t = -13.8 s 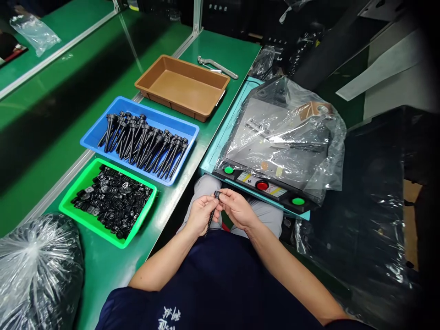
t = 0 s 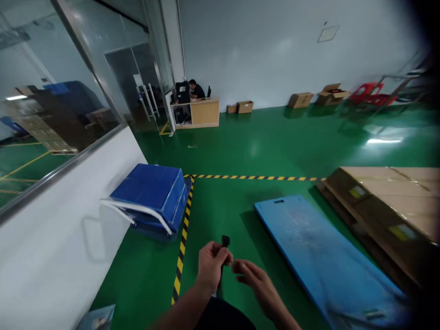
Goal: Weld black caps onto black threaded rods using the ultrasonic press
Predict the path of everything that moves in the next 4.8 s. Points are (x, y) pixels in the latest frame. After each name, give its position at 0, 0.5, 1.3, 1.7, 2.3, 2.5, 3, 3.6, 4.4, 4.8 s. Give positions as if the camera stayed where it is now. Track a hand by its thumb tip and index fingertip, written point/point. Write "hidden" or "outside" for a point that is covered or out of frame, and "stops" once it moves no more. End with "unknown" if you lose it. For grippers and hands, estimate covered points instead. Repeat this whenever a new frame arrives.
black threaded rod with cap: (223, 261) (234, 151) (235, 100) (236, 92) (231, 87) (231, 86) (228, 84) (218, 83) stops
left hand: (228, 246)/(228, 252) (237, 142)/(235, 148) (235, 96)/(235, 100) (236, 89)/(236, 92) (231, 84)/(231, 87) (231, 83)/(231, 85) (226, 82)/(226, 84) (217, 81)/(217, 83) stops
right hand: (245, 265)/(238, 265) (234, 153)/(232, 160) (235, 99)/(234, 104) (237, 91)/(236, 95) (231, 87)/(232, 90) (231, 86)/(232, 89) (228, 85)/(229, 86) (219, 83)/(220, 85) stops

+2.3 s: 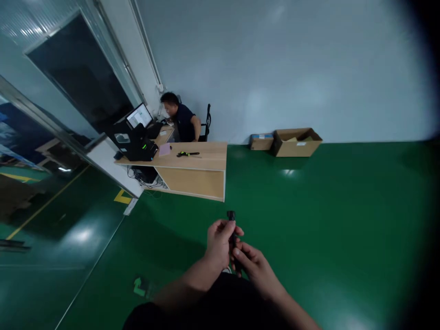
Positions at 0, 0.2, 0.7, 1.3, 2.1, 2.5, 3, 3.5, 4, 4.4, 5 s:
black threaded rod with cap: (233, 241) (240, 196) (236, 143) (208, 130) (213, 122) (216, 120) (217, 124) stops
left hand: (233, 221)/(233, 228) (240, 181)/(240, 187) (230, 134)/(232, 139) (203, 125)/(204, 130) (208, 117)/(209, 122) (213, 115)/(213, 120) (214, 119)/(214, 124) (212, 122)/(212, 126) stops
right hand: (234, 248)/(234, 259) (241, 201)/(241, 210) (238, 146)/(241, 151) (211, 131)/(214, 135) (215, 122)/(217, 126) (219, 120)/(220, 125) (220, 123)/(221, 127) (218, 125)/(220, 128) (217, 125)/(218, 129) (219, 126)/(222, 130) (220, 125)/(222, 128)

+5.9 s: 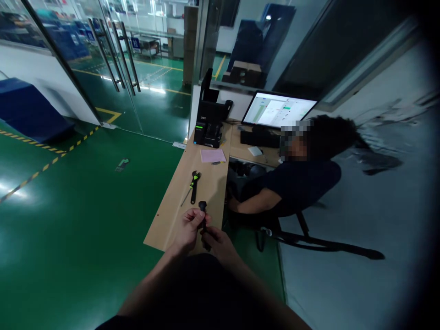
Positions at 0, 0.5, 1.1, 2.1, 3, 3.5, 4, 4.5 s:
black threaded rod with cap: (203, 225) (205, 225) (207, 225) (208, 229) (210, 218) (237, 187) (250, 186) (260, 185)
left hand: (203, 213)/(203, 217) (204, 213)/(205, 218) (208, 214)/(209, 219) (208, 216)/(209, 221) (211, 203)/(211, 209) (240, 183)/(238, 188) (258, 179)/(255, 183) (261, 174)/(258, 177)
right hand: (203, 232)/(203, 239) (203, 233)/(204, 240) (207, 234)/(208, 242) (207, 236)/(209, 243) (213, 227)/(210, 229) (252, 200)/(245, 193) (257, 191)/(252, 180) (277, 201)/(268, 191)

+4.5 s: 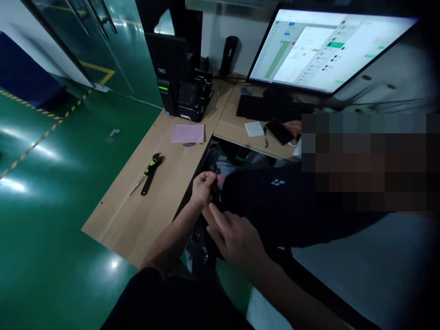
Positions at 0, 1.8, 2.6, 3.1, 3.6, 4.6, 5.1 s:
black threaded rod with cap: (215, 188) hidden (230, 162) stops
right hand: (210, 226)/(209, 205) (237, 296)/(230, 282) outside/(194, 315) (197, 329)/(196, 315) (201, 320)/(200, 307) (197, 313)/(194, 302) (194, 326)/(191, 327)

